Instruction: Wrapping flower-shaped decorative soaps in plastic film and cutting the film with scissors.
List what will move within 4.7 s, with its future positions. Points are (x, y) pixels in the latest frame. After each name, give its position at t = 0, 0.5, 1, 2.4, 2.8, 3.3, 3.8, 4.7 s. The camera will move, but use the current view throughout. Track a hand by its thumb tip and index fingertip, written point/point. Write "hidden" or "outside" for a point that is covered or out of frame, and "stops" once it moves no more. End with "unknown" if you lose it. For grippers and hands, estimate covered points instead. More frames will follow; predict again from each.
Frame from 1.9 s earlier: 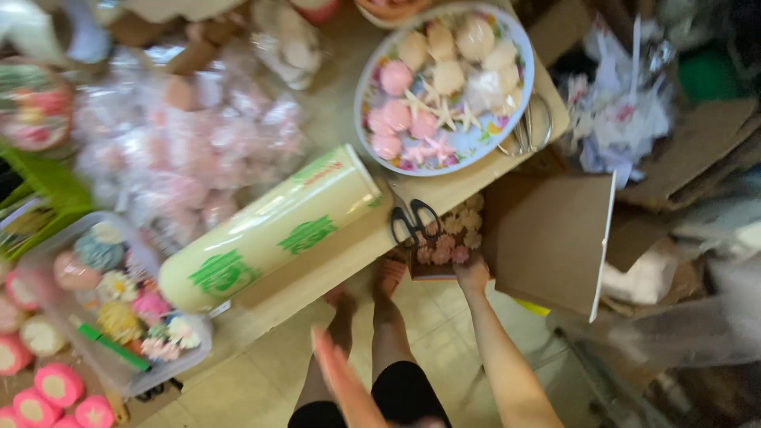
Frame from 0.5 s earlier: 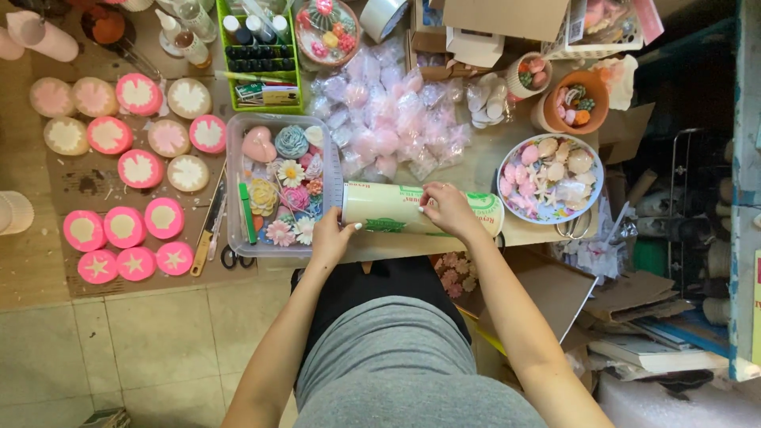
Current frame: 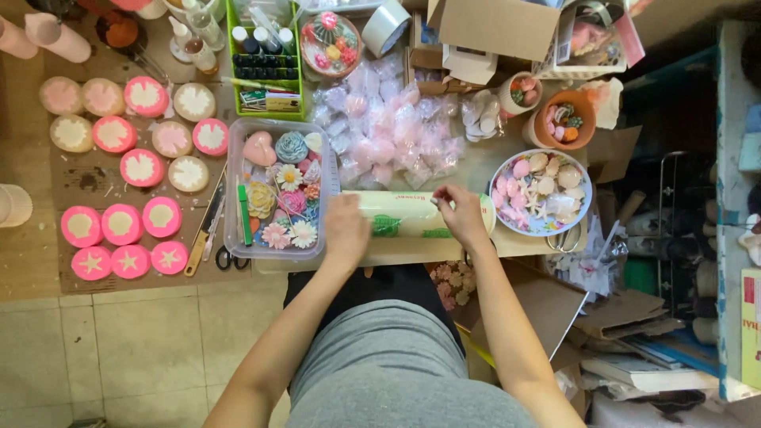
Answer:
roll of plastic film with green print: (413, 215) (413, 211) (426, 218) (403, 231) (405, 216) stops
left hand: (368, 223)/(357, 203) (415, 211)/(417, 207) (430, 211)/(428, 209) (429, 223)/(430, 220) (435, 185)/(435, 179) (420, 174)/(419, 171) (429, 204)/(427, 198) (430, 206)/(427, 199)
right hand: (435, 201)/(437, 196) (465, 214)/(465, 203) (450, 212)/(446, 209) (464, 200)/(464, 205) (452, 199)/(441, 179) (452, 189)/(445, 183) (333, 201)/(321, 199) (302, 227)/(301, 210)

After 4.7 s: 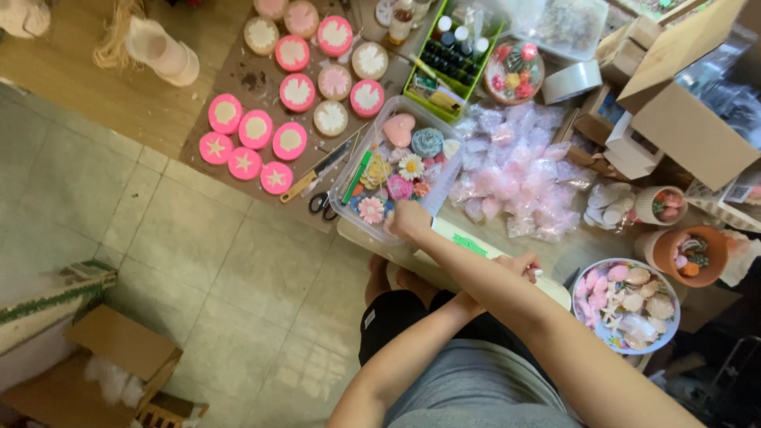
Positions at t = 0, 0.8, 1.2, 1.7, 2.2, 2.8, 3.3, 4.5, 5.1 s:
white daisy-shaped soap: (391, 220) (652, 353) (554, 251) (535, 266) (535, 267) (526, 262) (526, 267) (525, 271) (529, 262)
black-handled scissors: (526, 334) (526, 334) (526, 334) (526, 334) (526, 334) (526, 334) (526, 334) (536, 340) (551, 361)
left hand: (534, 278)/(533, 270) (525, 251)/(532, 251) (546, 246)/(548, 245) (553, 238)/(551, 243) (557, 237)/(551, 239) (519, 236)/(518, 232) (528, 252)/(532, 242) (528, 273)/(526, 272) (534, 263)/(529, 262)
right hand: (394, 226)/(401, 211) (683, 364)/(676, 328) (569, 248)/(565, 236) (561, 245)/(534, 251) (540, 282)/(529, 254) (542, 278)/(547, 243) (531, 278)/(527, 260) (534, 354)/(552, 359) (592, 398)/(540, 392)

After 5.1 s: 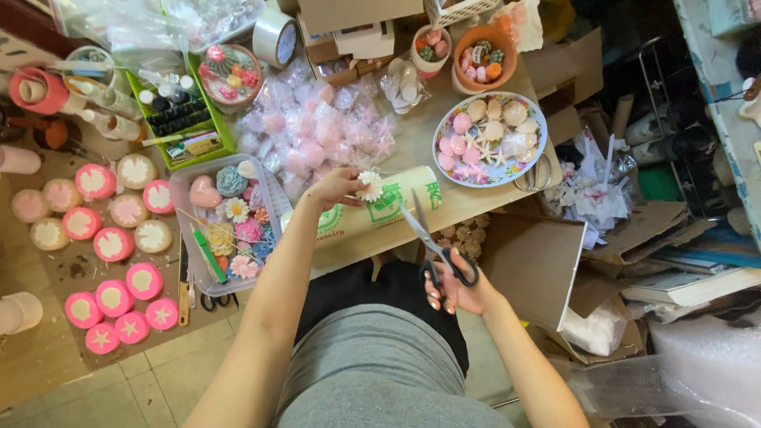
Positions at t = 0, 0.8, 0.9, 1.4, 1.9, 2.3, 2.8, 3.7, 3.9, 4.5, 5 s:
white daisy-shaped soap: (369, 185) (361, 172) (363, 172) (364, 175) (364, 174) (341, 137) (364, 193) (370, 210) (381, 211) (416, 209) (424, 219)
black-handled scissors: (433, 244) (438, 216) (430, 210) (417, 205) (374, 220) (445, 216) (448, 205) (440, 247) (436, 267) hidden hidden
left hand: (367, 185)/(369, 185) (359, 174)/(364, 173) (360, 173)/(365, 173) (365, 181)/(366, 178) (363, 179)/(368, 176) (334, 140)/(338, 143) (350, 196)/(357, 196) (350, 213)/(363, 204) (363, 216)/(376, 206) (406, 216)/(417, 200) (406, 214)/(427, 203)
right hand: (457, 250)/(429, 279) (450, 240)/(465, 212) (446, 231)/(457, 208) (439, 220)/(450, 199) (384, 239)/(398, 222) (442, 238)/(454, 231) (448, 226)/(462, 217) (415, 209)/(421, 210) (435, 196)/(434, 195) (438, 199)/(435, 196) (422, 203)/(419, 186)

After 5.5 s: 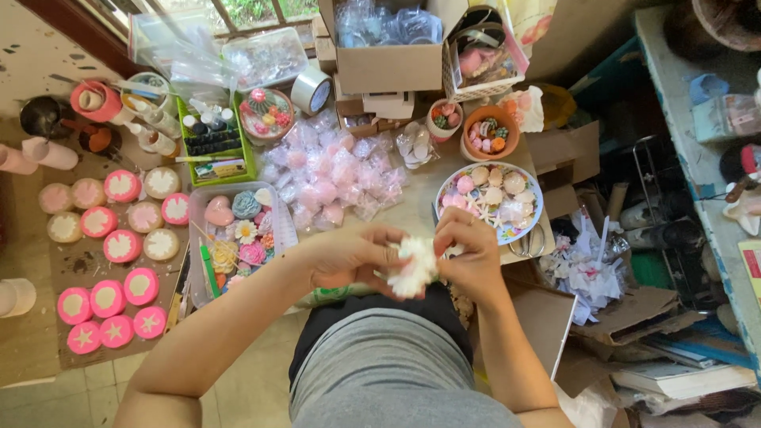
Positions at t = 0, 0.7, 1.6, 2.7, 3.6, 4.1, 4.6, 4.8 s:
white daisy-shaped soap: (411, 266) (410, 236) (412, 245) (427, 285) (435, 308) (427, 293) (421, 274) (435, 254)
left hand: (407, 257)/(423, 259) (411, 256)/(398, 224) (410, 261)/(406, 231) (405, 291)/(421, 276) (408, 316)/(418, 309) (417, 301)/(435, 268) (421, 288)/(441, 235) (432, 270)/(447, 196)
right hand: (430, 258)/(442, 251) (447, 226)/(451, 229) (412, 227)/(421, 223) (464, 303)/(458, 276) (439, 283)/(452, 281) (433, 277)/(414, 270) (428, 298)/(445, 258) (444, 267)/(453, 252)

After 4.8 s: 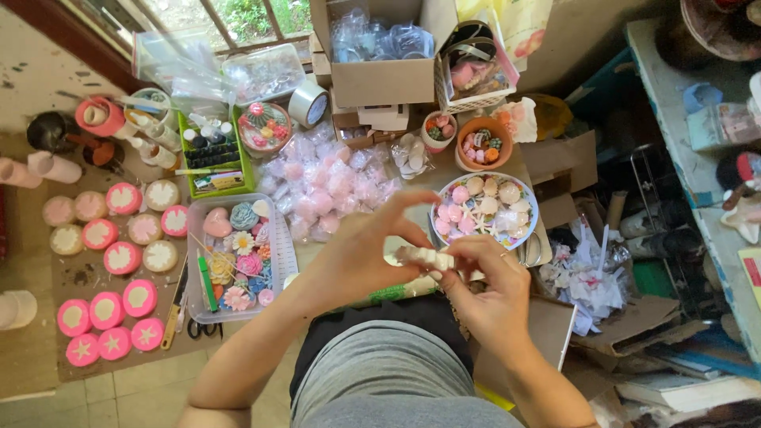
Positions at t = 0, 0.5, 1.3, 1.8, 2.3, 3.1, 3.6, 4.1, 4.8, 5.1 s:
white daisy-shaped soap: (426, 258) (419, 238) (425, 262) (409, 252) (407, 265) (405, 269) (398, 340) (416, 357) (455, 346) hidden
left hand: (423, 274)/(435, 200) (415, 257)/(383, 188) (416, 276)/(418, 250) (410, 262)/(412, 239) (397, 272)/(413, 234) (390, 249)/(404, 252) (393, 332)/(396, 335) (413, 349)/(414, 357) (354, 364)/(354, 362) (361, 360)/(359, 332)
right hand: (436, 271)/(445, 256) (438, 261)/(462, 214) (458, 234)/(461, 232) (418, 228)/(410, 231) (412, 245)/(400, 244) (425, 287)/(426, 274) (405, 352)/(407, 340) (421, 365)/(421, 361) (449, 343)/(454, 342) (450, 349)/(454, 347)

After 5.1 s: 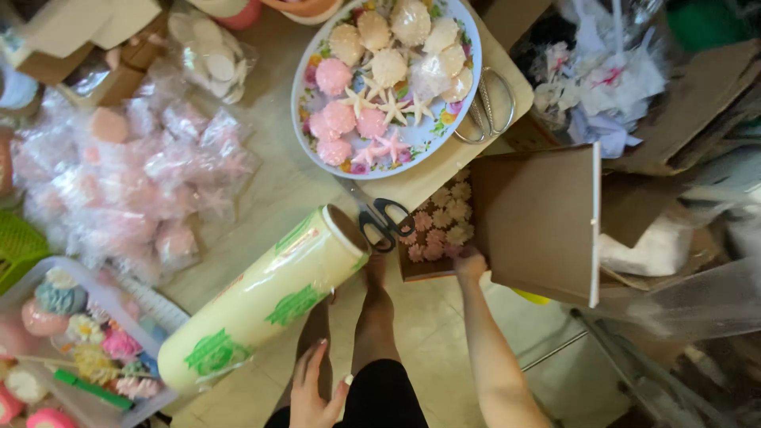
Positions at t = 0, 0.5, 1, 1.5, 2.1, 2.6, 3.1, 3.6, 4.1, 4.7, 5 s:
roll of plastic film with green print: (264, 301) (248, 305) (227, 314) (242, 324) (272, 299) (249, 311) (232, 306) (238, 300) (238, 289) (248, 286) (248, 286)
left hand: (340, 378)/(323, 346) (215, 378)/(163, 378) (237, 354)/(176, 316) (331, 286)/(288, 238) (311, 230)/(307, 226) (266, 231)/(268, 236) (313, 257)/(258, 250) (269, 263)/(258, 260) (245, 250)/(243, 242) (235, 260)/(249, 256) (246, 222)/(261, 216)
right hand: (460, 254)/(464, 249) (385, 236)/(389, 226) (322, 276)/(296, 252) (305, 249)/(296, 246) (338, 213)/(332, 205) (325, 238)/(320, 229) (298, 234)/(296, 226) (296, 229)/(293, 223) (297, 228)/(285, 222) (286, 207)/(279, 195) (289, 176)/(287, 163)

